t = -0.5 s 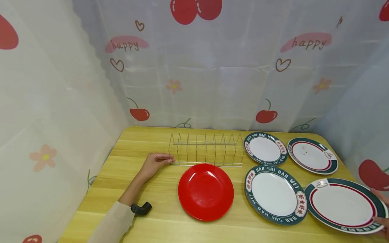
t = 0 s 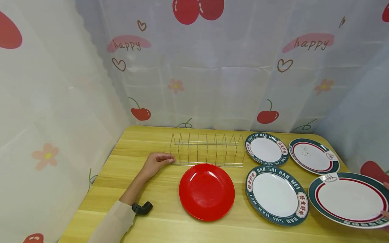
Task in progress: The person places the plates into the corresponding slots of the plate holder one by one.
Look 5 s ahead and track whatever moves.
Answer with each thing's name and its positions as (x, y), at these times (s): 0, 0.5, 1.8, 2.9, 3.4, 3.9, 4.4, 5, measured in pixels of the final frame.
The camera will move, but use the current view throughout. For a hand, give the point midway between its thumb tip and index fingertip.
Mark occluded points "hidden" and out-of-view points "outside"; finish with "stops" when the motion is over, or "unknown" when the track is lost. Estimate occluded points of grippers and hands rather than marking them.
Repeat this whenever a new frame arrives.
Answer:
white plate with green rim and red ring: hidden hidden (260, 158) (224, 136) (204, 134) (191, 138) (184, 142) (184, 143)

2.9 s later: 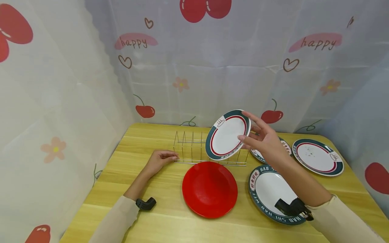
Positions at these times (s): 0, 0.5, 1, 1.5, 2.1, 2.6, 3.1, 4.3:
white plate with green rim and red ring: (228, 135) (208, 132) (195, 136) (188, 140) stops
right hand: (244, 124) (219, 121) (199, 126) (188, 131) (187, 131) (189, 132) (202, 141) (292, 130)

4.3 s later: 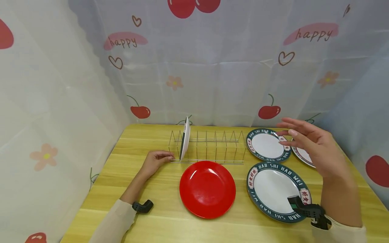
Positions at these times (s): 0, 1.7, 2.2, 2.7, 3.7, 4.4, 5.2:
stained white plate with green rim and red ring: (304, 155) (304, 155) (304, 155) (308, 154) (320, 151) (324, 136) (303, 122)

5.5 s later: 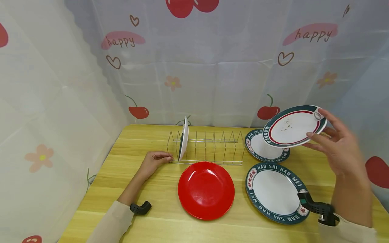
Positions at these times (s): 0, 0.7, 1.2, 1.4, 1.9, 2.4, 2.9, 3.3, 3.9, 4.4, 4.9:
stained white plate with green rim and red ring: (295, 126) (265, 129) (237, 129) (228, 128) (207, 130) (195, 133) (193, 138) stops
right hand: (315, 122) (284, 124) (252, 121) (240, 120) (214, 120) (196, 124) (193, 131) (191, 134) (194, 136) (218, 148) (250, 153)

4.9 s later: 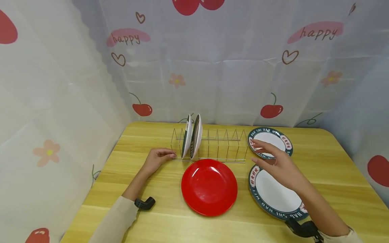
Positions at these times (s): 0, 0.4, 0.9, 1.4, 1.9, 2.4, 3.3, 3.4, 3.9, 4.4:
large white plate with lettered green rim: (280, 192) (280, 192) (280, 192) (280, 192) (279, 191) (279, 191) (278, 190) (278, 189) (281, 185) (277, 176)
right hand: (253, 150) (277, 154) (302, 168) (311, 182) (301, 192) (299, 193) (301, 181) (303, 179) (307, 174) (306, 164)

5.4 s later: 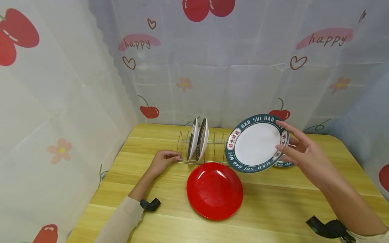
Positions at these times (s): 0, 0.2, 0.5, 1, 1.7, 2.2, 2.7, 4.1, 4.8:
large white plate with lettered green rim: (257, 143) (249, 138) (240, 134) (226, 132) (217, 129) (212, 133) (211, 134) stops
right hand: (279, 135) (269, 130) (257, 124) (238, 123) (222, 120) (211, 124) (210, 125) (212, 131) (252, 124)

